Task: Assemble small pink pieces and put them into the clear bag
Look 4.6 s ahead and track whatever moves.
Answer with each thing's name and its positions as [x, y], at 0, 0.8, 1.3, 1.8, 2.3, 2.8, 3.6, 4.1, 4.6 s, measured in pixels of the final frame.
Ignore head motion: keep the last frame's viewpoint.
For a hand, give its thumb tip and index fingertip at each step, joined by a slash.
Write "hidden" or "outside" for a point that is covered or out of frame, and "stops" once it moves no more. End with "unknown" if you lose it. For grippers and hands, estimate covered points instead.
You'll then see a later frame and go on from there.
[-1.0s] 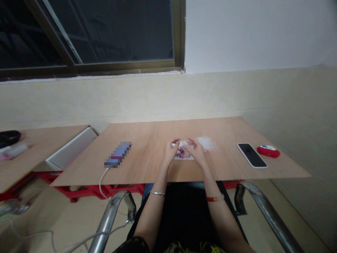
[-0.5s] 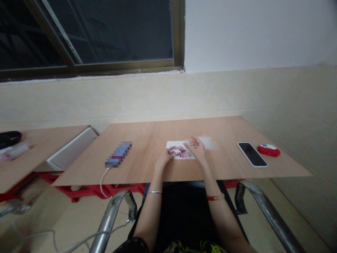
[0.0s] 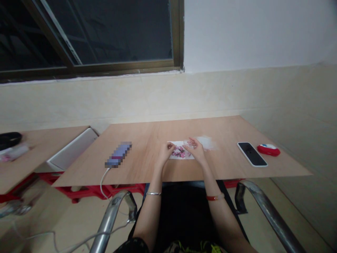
small clear zip bag: [191, 144] [189, 144] [191, 144] [190, 144] [184, 146] [185, 146] [189, 144] [184, 147] [184, 146]
left hand: [176, 146]/[176, 149] [176, 148]/[176, 149] [175, 154]/[175, 154] [174, 153]/[176, 154] [178, 143]/[180, 143] [176, 143]/[177, 142] [179, 155]/[178, 157] [180, 145]/[181, 147] [178, 144]/[180, 146]
right hand: [185, 146]/[189, 138] [183, 146]/[187, 139] [185, 143]/[188, 138] [185, 145]/[189, 138] [180, 150]/[183, 141] [181, 148]/[184, 141] [184, 145]/[189, 139] [180, 150]/[183, 142] [181, 150]/[184, 142]

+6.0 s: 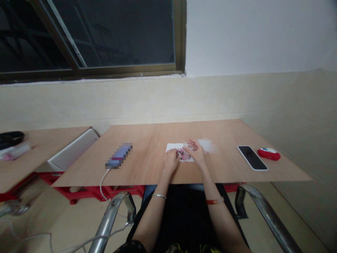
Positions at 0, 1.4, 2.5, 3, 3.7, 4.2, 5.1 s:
small clear zip bag: [190, 146] [187, 150] [184, 150] [182, 152] [183, 150] [183, 152] [178, 153]
left hand: [178, 155]/[179, 155] [184, 148]/[184, 151] [180, 145]/[180, 147] [181, 146]/[181, 147] [180, 145]/[182, 146] [181, 145]/[183, 148] [174, 145]/[176, 150]
right hand: [185, 148]/[189, 140] [183, 151]/[186, 142] [190, 144]/[188, 145] [187, 146]/[185, 147] [186, 145]/[184, 146] [183, 145]/[182, 145] [181, 146]/[179, 151]

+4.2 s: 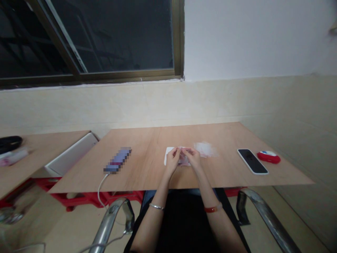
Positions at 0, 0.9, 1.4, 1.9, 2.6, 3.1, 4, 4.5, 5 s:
small clear zip bag: [183, 156] [178, 157] [176, 157] [176, 156] [175, 156] [166, 154] [156, 151] [156, 151] [158, 153]
left hand: [181, 149]/[183, 152] [174, 149]/[176, 154] [173, 149]/[176, 154] [174, 150]/[176, 153] [174, 150]/[176, 153] [165, 151]/[167, 153] [155, 145]/[155, 149] [156, 142]/[151, 142] [198, 152]/[201, 148]
right hand: [183, 150]/[182, 149] [181, 150]/[179, 155] [178, 153]/[176, 158] [179, 153]/[174, 154] [178, 154]/[174, 156] [169, 153]/[165, 156] unknown

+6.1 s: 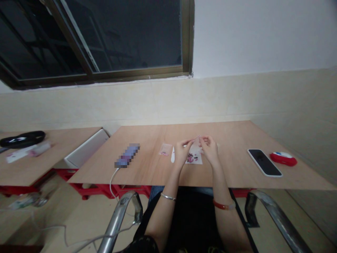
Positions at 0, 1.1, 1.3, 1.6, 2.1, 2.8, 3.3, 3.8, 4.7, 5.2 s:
small clear zip bag: [196, 146] [194, 148] [193, 147] [195, 146] [188, 149] [193, 149] [194, 148] [201, 143] [192, 147] [199, 145]
left hand: [193, 141]/[195, 140] [194, 148]/[193, 149] [193, 146]/[193, 149] [193, 145]/[192, 150] [186, 145]/[190, 144] [188, 147]/[192, 146] [189, 144]/[192, 142] [176, 154]/[177, 153] [188, 143]/[187, 138] [179, 149]/[180, 147]
right hand: [201, 138]/[201, 139] [194, 145]/[193, 149] [193, 146]/[193, 151] [195, 144]/[195, 149] [191, 146]/[191, 152] [189, 152]/[190, 141] [190, 149]/[192, 139] [198, 144]/[205, 134] [189, 152]/[194, 139] [194, 147]/[200, 137]

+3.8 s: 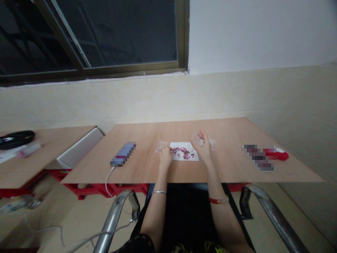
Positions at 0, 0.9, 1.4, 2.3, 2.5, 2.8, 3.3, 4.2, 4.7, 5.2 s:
small clear zip bag: [197, 140] [188, 145] [195, 142] [197, 141] [197, 141] [195, 143] [186, 146] [193, 144] stops
left hand: [173, 151]/[173, 150] [184, 140]/[183, 135] [175, 147]/[176, 145] [177, 154]/[178, 154] [176, 155]/[179, 154] [178, 149]/[178, 149] [181, 142]/[182, 142] [180, 152]/[182, 150] [178, 153]/[178, 153] [178, 156]/[178, 156]
right hand: [193, 141]/[201, 131] [186, 149]/[190, 136] [190, 145]/[196, 134] [193, 143]/[199, 135] [192, 143]/[199, 134] [190, 146]/[197, 136] [184, 149]/[189, 139] [187, 148]/[193, 137] stops

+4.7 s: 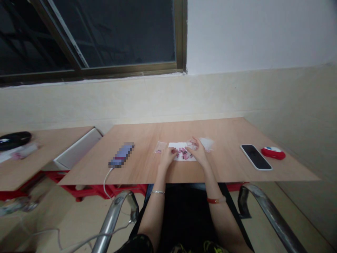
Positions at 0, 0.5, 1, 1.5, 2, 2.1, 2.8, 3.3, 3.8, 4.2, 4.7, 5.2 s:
small clear zip bag: [192, 145] [191, 145] [187, 147] [187, 146] [191, 145] [191, 145] [192, 144] [185, 147] [189, 145] [189, 145] [189, 145] [185, 148]
left hand: [177, 154]/[177, 153] [176, 157]/[177, 156] [182, 142]/[182, 142] [184, 144]/[185, 146] [178, 156]/[178, 155] [178, 158]/[179, 156] [175, 156]/[177, 155] [179, 143]/[179, 138] [171, 149]/[172, 145] [172, 153]/[173, 151] [171, 147]/[172, 146] [182, 144]/[183, 142]
right hand: [187, 147]/[193, 137] [185, 148]/[192, 137] [183, 151]/[187, 139] [183, 150]/[187, 139] [185, 148]/[191, 139] [185, 148]/[192, 138] [186, 147]/[192, 138] [182, 150]/[187, 140] [183, 149]/[189, 138] [184, 148]/[190, 137] [184, 148]/[190, 137] [180, 151]/[184, 139]

